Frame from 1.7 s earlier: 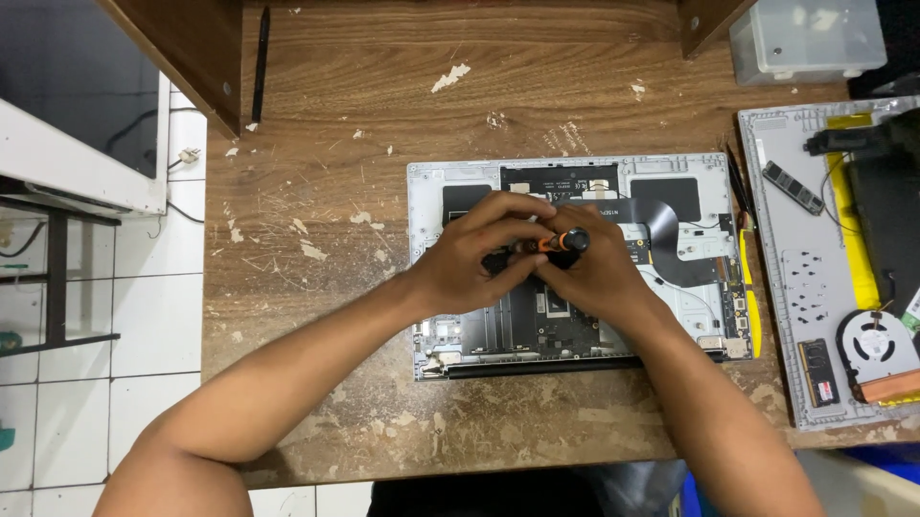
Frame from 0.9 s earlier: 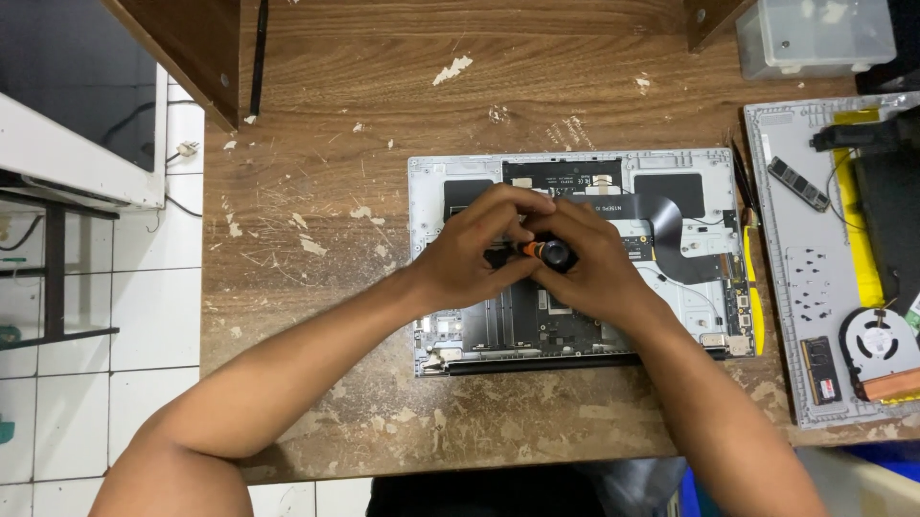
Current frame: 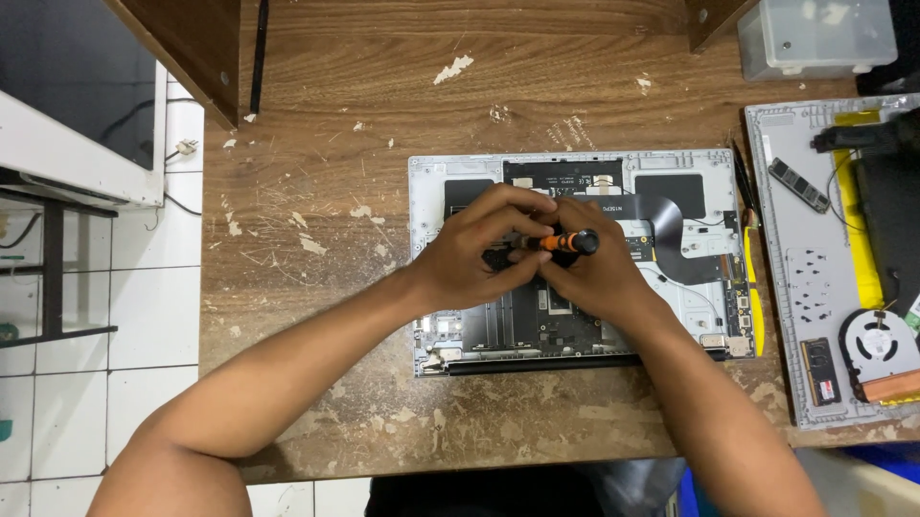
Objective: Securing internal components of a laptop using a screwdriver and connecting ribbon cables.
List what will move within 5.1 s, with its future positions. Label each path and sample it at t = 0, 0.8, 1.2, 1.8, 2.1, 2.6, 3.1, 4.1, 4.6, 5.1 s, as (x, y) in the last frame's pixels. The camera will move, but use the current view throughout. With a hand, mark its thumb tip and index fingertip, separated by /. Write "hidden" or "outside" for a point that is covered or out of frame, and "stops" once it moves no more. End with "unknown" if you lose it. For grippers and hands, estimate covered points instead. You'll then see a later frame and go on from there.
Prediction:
orange and black screwdriver: (561, 243) (535, 236) (538, 241) (540, 233) (539, 241) (538, 233) (545, 215) (553, 220) (545, 223) (543, 222)
left hand: (547, 254)/(551, 236) (550, 263)/(548, 233) (549, 254)/(539, 236) (547, 246)/(539, 231) (550, 254)/(527, 237) (548, 246)/(539, 233) (534, 233)/(551, 217) (487, 230)/(524, 178) (488, 247)/(514, 197) (484, 249)/(513, 202)
right hand: (536, 250)/(536, 235) (535, 252)/(525, 244) (532, 250)/(528, 236) (536, 243)/(535, 240) (527, 251)/(530, 240) (534, 254)/(526, 246) (538, 244)/(526, 232) (524, 245)/(555, 175) (526, 249)/(574, 188) (526, 242)/(570, 189)

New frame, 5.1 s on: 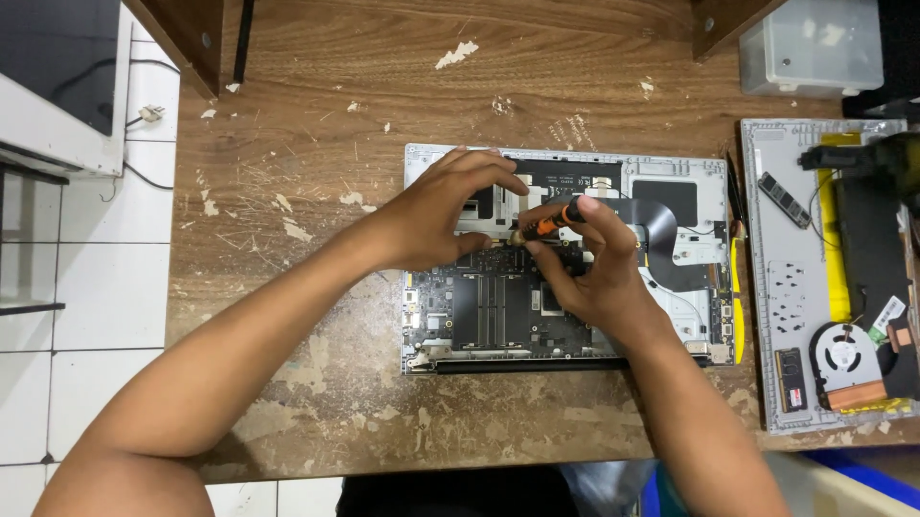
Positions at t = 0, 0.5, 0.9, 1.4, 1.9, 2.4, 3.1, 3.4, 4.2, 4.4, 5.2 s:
left hand: (482, 247)/(515, 200) (498, 245)/(517, 196) (502, 246)/(515, 210) (500, 251)/(506, 243) (496, 253)/(507, 245) (497, 251)/(507, 245) (498, 251)/(506, 243) (498, 251)/(510, 240) (498, 251)/(509, 245) (500, 252)/(508, 244) (501, 237)/(518, 208)
right hand: (527, 243)/(582, 192) (529, 243)/(577, 202) (525, 247)/(568, 204) (534, 243)/(582, 200) (540, 242)/(584, 198) (534, 248)/(571, 209) (535, 249)/(580, 210) (528, 252)/(577, 206) (531, 249)/(581, 209) (538, 250)/(586, 211) (536, 244)/(591, 195)

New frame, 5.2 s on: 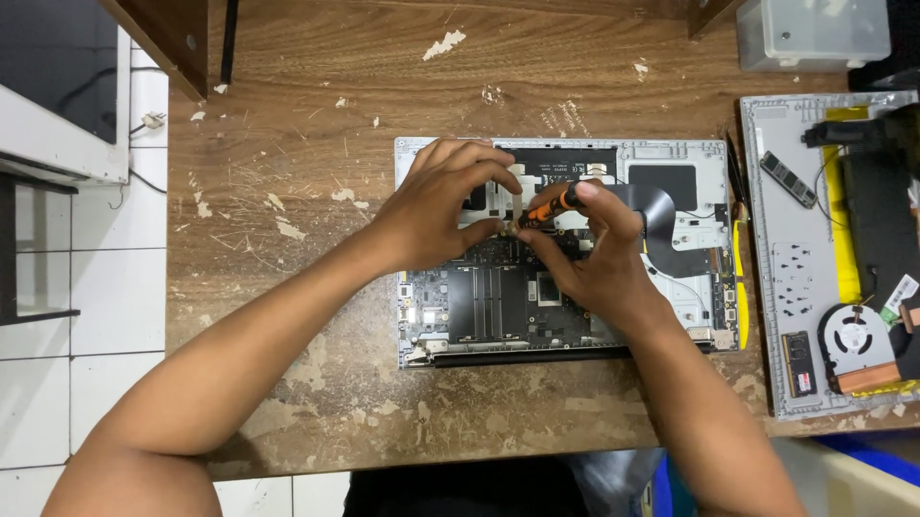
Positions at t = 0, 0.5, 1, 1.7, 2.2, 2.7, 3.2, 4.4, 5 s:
left hand: (496, 226)/(512, 196) (497, 229)/(509, 197) (491, 228)/(512, 192) (494, 233)/(506, 206) (496, 208)/(510, 191) unknown
right hand: (531, 232)/(583, 180) (532, 230)/(580, 176) (529, 231)/(570, 180) (532, 233)/(570, 185) (529, 230)/(567, 186) (525, 239)/(569, 200) stops

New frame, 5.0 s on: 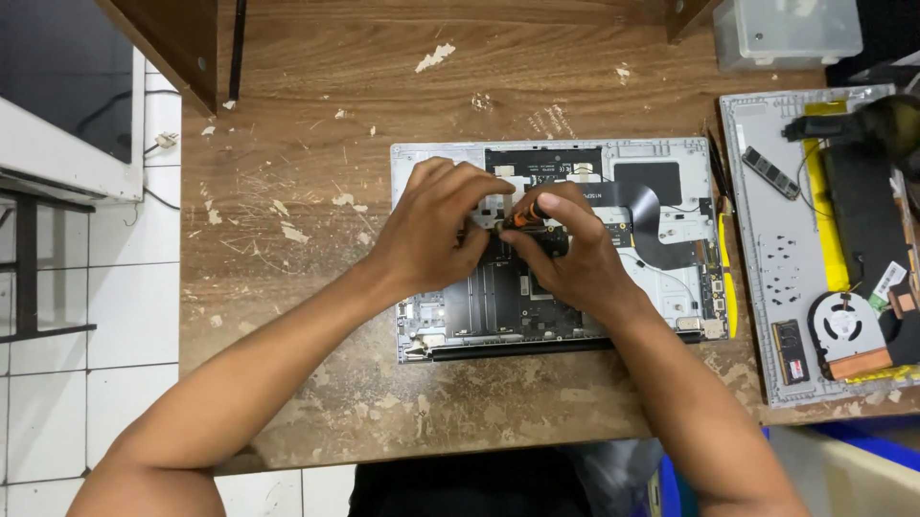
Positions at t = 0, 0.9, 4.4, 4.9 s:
left hand: (475, 224)/(509, 192) (488, 242)/(485, 231) unknown

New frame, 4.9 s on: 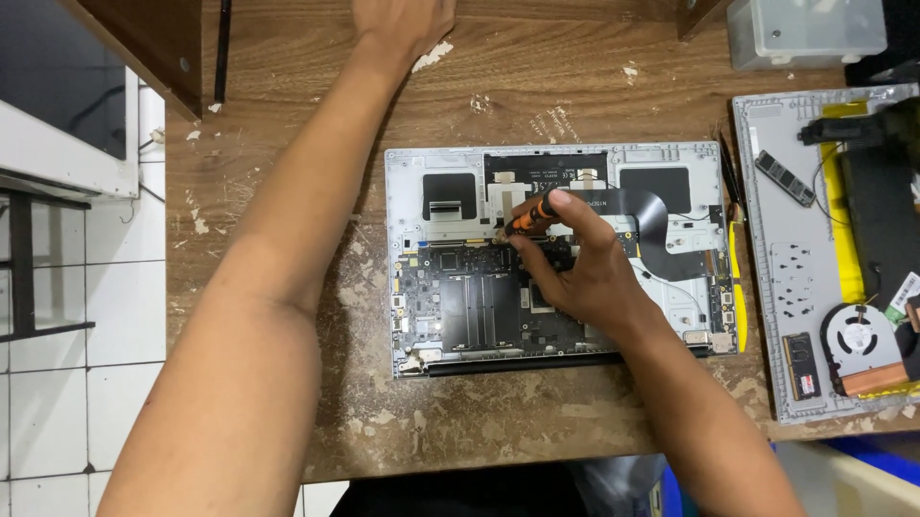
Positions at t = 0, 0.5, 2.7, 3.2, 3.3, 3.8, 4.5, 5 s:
orange and black screwdriver: (529, 217) (522, 224) (523, 218) (517, 222) (518, 222) (511, 227) (516, 223) (520, 212)
right hand: (515, 239)/(554, 189) (516, 244)/(545, 205) (510, 236)/(538, 193) (508, 237)/(535, 197) (509, 238)/(534, 199) (504, 242)/(523, 209) (503, 241)/(537, 212) (505, 236)/(544, 186)

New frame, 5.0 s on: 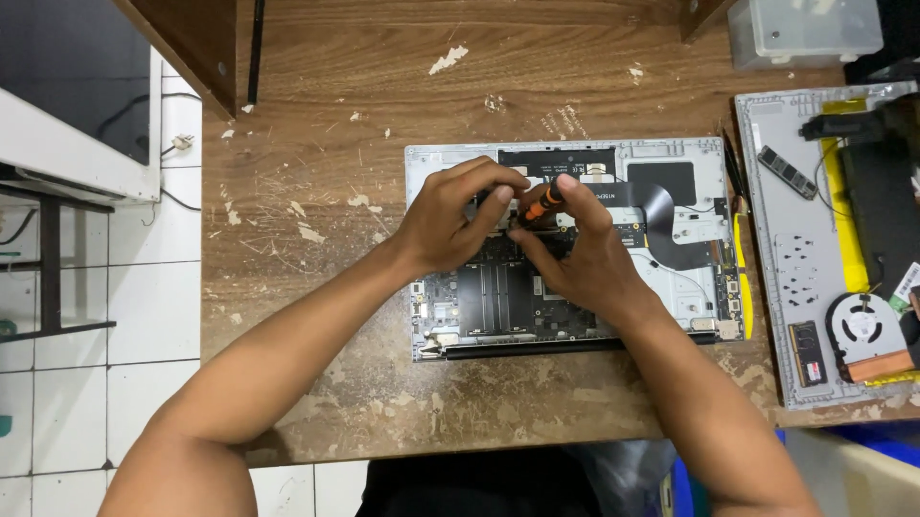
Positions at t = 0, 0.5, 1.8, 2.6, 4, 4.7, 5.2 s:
left hand: (510, 190)/(531, 185) (517, 190)/(522, 204) (522, 179)/(518, 207) (518, 190)/(533, 196) (513, 206)/(526, 201) (523, 221)/(552, 163) (533, 240)/(548, 165)
right hand: (525, 231)/(564, 181) (528, 229)/(560, 177) (527, 230)/(563, 180) (529, 230)/(565, 178) (537, 229)/(573, 180) (521, 239)/(554, 187) (532, 240)/(556, 203)

